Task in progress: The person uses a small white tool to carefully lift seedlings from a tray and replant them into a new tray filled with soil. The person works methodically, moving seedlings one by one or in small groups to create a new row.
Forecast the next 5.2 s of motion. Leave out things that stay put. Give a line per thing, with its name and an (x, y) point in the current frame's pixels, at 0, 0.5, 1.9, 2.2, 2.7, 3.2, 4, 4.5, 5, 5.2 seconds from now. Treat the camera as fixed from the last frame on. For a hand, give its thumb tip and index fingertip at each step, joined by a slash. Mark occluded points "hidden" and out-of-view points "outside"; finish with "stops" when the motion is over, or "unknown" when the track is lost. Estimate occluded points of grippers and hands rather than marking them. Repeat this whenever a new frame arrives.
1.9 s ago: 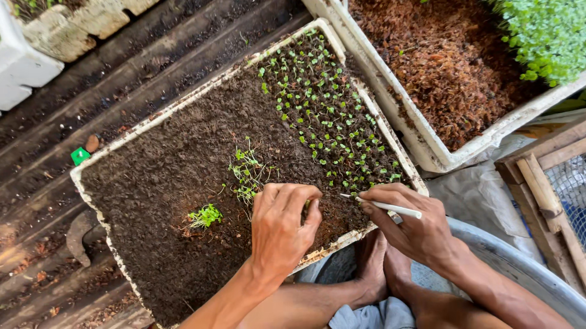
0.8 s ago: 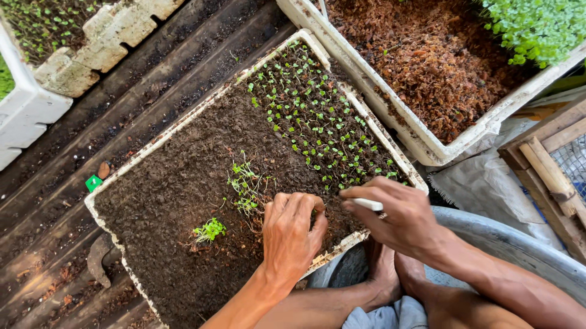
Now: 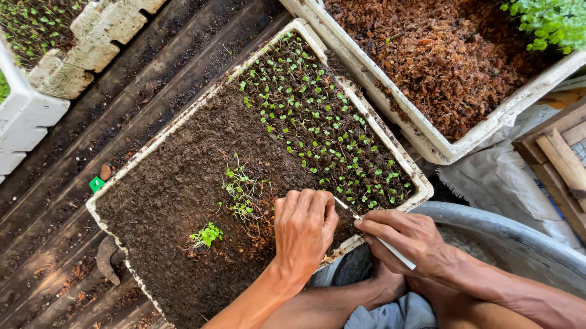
thin white pointed tool: (375, 235) (368, 236) (373, 242) (370, 241) (374, 252) (381, 252) (385, 249) (376, 229) (361, 226) (355, 221)
left hand: (329, 203)/(328, 202) (333, 225)/(329, 218) (326, 228)/(322, 198) (329, 229)/(328, 199) (213, 166)/(240, 154) (230, 172)/(229, 159) (217, 219)/(212, 204) (293, 221)/(293, 217) (296, 219)/(298, 214) (295, 219)/(298, 215)
right hand: (371, 237)/(359, 226) (359, 231)/(349, 221) (365, 239)/(356, 234) (361, 241)/(353, 231) (362, 253)/(354, 243) (367, 255)/(358, 246) (374, 252)/(364, 241) (358, 225)/(353, 219) (346, 221)/(342, 219) (339, 220)/(333, 215)

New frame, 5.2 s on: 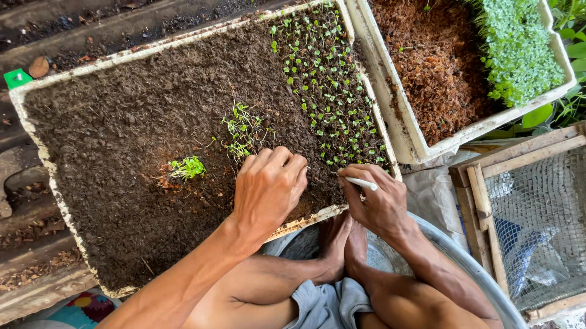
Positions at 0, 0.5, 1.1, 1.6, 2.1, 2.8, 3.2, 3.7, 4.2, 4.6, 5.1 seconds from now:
thin white pointed tool: (357, 181) (355, 180) (373, 211) (365, 205) (365, 205) (381, 217) (413, 182) (357, 233) (363, 222) (388, 218) (382, 188)
tiny green seedling: hidden hidden hidden hidden hidden hidden hidden hidden (267, 123) (255, 114) (271, 120)
left hand: (304, 167)/(304, 165) (311, 177)/(309, 175) (326, 177)/(323, 178) (328, 175)/(324, 175) (327, 188)/(320, 186) (324, 195)/(333, 173) (248, 120)/(259, 113) (238, 119)/(252, 109) (252, 138)/(258, 121) (243, 128)/(246, 113) (262, 138)/(262, 120)
right hand: (341, 178)/(339, 172) (342, 176)/(339, 170) (368, 211)/(362, 200) (358, 206)/(352, 196) (357, 206)/(350, 190) (366, 219)/(358, 208) (397, 172)/(393, 169) (348, 236)/(337, 226) (354, 226)/(348, 215) (383, 220)/(376, 211) (375, 194)/(351, 182)

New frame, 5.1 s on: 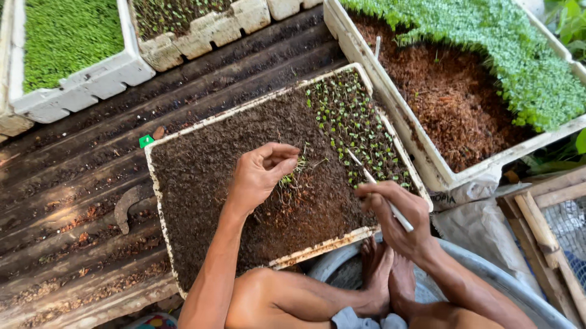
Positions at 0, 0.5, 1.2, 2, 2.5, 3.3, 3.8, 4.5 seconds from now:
thin white pointed tool: (380, 190) (369, 181) (385, 188) (392, 186) (391, 186) (406, 212) (393, 211) (377, 211)
tiny green seedling: (303, 151) (342, 186) (363, 188) (363, 187) (366, 190) hidden hidden hidden
left hand: (297, 163)/(297, 151) (337, 190)/(340, 176) (354, 194)/(365, 186) (357, 189)/(364, 178) (357, 190)/(365, 187) (347, 200)/(348, 200) stops
right hand: (374, 194)/(357, 187) (353, 192)/(356, 184) (364, 198)/(368, 187) (370, 194)/(375, 187) (370, 196)/(374, 189) (395, 211)/(391, 203) (381, 208)/(379, 203) (367, 208)/(365, 202)

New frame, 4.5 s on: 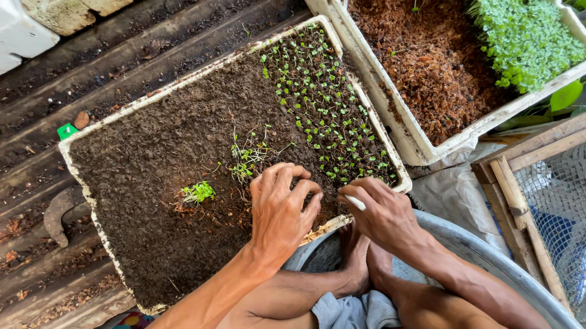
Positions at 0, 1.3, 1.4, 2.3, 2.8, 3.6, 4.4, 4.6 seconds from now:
thin white pointed tool: (353, 201) (380, 225) (376, 225) (365, 225) (365, 229) (386, 227) (382, 213) (368, 213)
left hand: (318, 194)/(316, 195) (336, 189)/(334, 189) (337, 189)/(335, 188) (337, 225)/(340, 206) (334, 224)/(337, 195) (255, 133)/(262, 125) (319, 208)/(321, 203) (322, 204)/(322, 201)
right hand: (342, 199)/(339, 192) (378, 229)/(367, 214) (373, 229)/(363, 214) (358, 223)/(351, 212) (356, 231)/(349, 214) (380, 232)/(365, 216) (367, 213)/(365, 207) (357, 210)/(356, 204)

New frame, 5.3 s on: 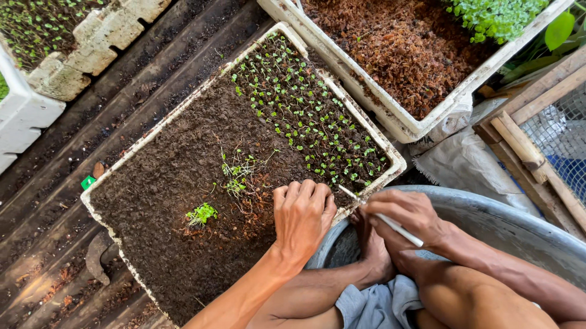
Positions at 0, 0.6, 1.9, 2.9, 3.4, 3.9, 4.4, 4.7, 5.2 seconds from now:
thin white pointed tool: (383, 218) (374, 218) (364, 227) (386, 197) (389, 197) (364, 204) (351, 209) (401, 205) (391, 222)
left hand: (330, 197)/(327, 198) (333, 194)/(328, 193) (338, 220)/(340, 193) (278, 153)/(276, 149) (286, 204)/(292, 195) (284, 205)/(287, 200) (323, 212)/(320, 209) (332, 205)/(331, 205) (341, 199)/(335, 204)
right hand: (371, 218)/(364, 210) (364, 217)/(357, 213) (353, 220)/(357, 217) (382, 201)/(365, 187) (370, 199)/(366, 193) (352, 205)/(349, 198) (364, 203)/(345, 200) (378, 204)/(372, 196) (382, 221)/(373, 218)

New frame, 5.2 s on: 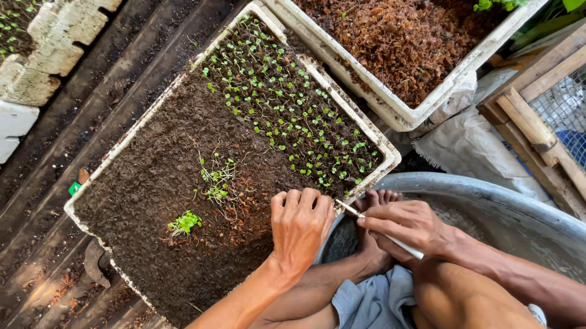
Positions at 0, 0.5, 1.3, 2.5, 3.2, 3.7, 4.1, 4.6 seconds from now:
thin white pointed tool: (381, 229) (374, 226) (357, 225) (366, 232) (372, 160) (353, 122) (315, 121) (238, 87)
left hand: (329, 202)/(323, 208) (329, 200)/(324, 204) (328, 237)/(331, 215) (240, 204)/(237, 189) (159, 162)/(193, 144) (198, 147)/(188, 158) (177, 128)/(182, 130) (186, 135)/(171, 120)
right hand: (371, 229)/(362, 225) (373, 225)/(363, 221) (347, 231)/(348, 220) (351, 229)/(336, 220) (361, 157)/(362, 143) (336, 124)/(331, 109) (301, 130)/(285, 115) (229, 103)/(225, 90)

